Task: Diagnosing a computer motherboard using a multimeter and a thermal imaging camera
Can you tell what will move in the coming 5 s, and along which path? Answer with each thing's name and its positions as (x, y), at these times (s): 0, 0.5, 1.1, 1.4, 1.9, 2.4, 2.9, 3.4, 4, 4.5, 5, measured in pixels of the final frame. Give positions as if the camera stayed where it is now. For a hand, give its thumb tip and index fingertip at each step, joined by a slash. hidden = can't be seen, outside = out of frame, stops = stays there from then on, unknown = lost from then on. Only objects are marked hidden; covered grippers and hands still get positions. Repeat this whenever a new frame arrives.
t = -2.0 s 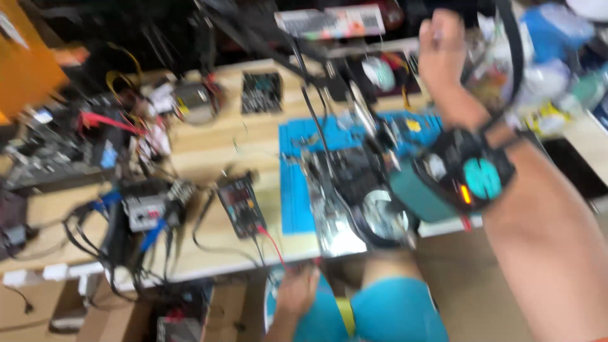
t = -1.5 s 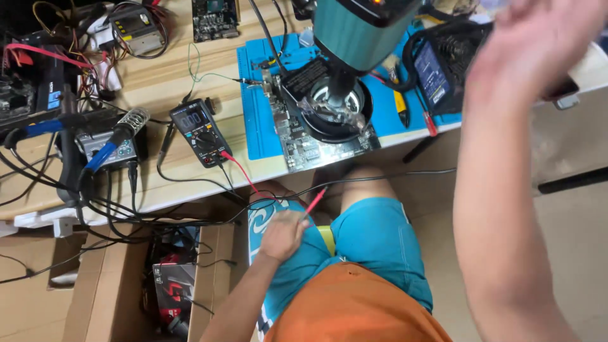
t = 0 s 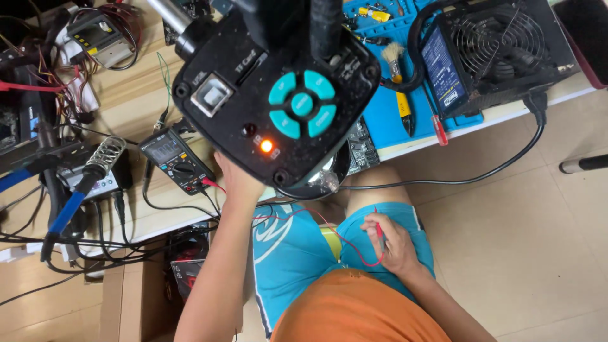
red multimeter probe: (380, 235) (375, 232) (373, 235) (367, 235) (374, 240) (383, 237) (355, 208) (350, 209) (352, 209) (351, 210) (327, 209)
black computer motherboard: (356, 152) (366, 161) (294, 147) (298, 142) (301, 129) (305, 117) (307, 120) stops
left hand: (269, 137)/(255, 119) (270, 155)/(254, 128) (264, 150)/(251, 127) (264, 143)/(251, 126) (276, 146)/(257, 130) (280, 144)/(259, 129) stops
right hand: (370, 228)/(365, 219) (364, 226)/(360, 216) (363, 229)/(357, 219) (356, 230)/(351, 220) (362, 235)/(354, 220) (365, 225)/(362, 209) (339, 205)/(337, 188) (338, 205)/(333, 192) (341, 203)/(335, 192) (341, 203)/(334, 192) (317, 201)/(309, 189)

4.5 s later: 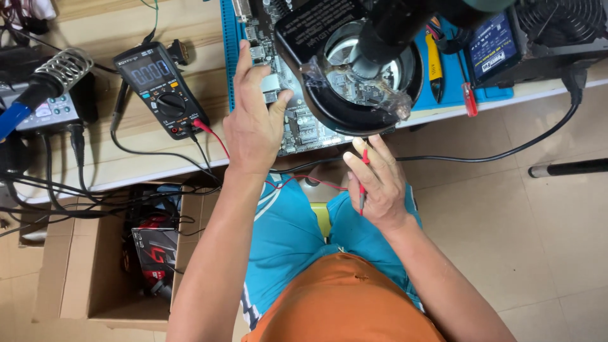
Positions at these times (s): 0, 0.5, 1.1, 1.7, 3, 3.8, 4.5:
teal microscope camera with ring light: (380, 43) (380, 43) (380, 43) (380, 43) (380, 43) (380, 43) outside
red multimeter probe: (363, 178) (339, 173) (336, 173) (339, 172) (409, 201) hidden hidden
right hand: (351, 170)/(347, 156) (329, 163)/(321, 148) (325, 163)/(318, 149) (326, 165)/(320, 152) (398, 198)/(387, 165) (475, 193)/(471, 150) outside

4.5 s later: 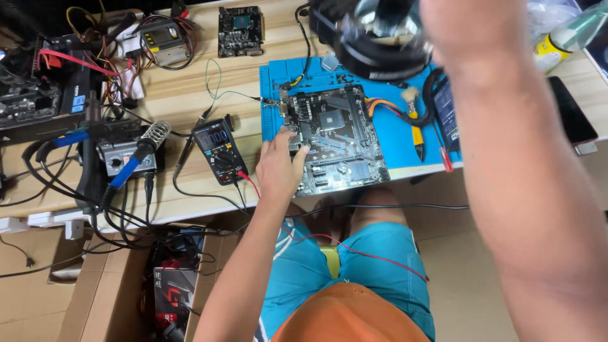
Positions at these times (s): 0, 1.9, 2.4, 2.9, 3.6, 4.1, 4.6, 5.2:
teal microscope camera with ring light: (380, 33) hidden hidden hidden (408, 14) (399, 42) (391, 57) (390, 56)

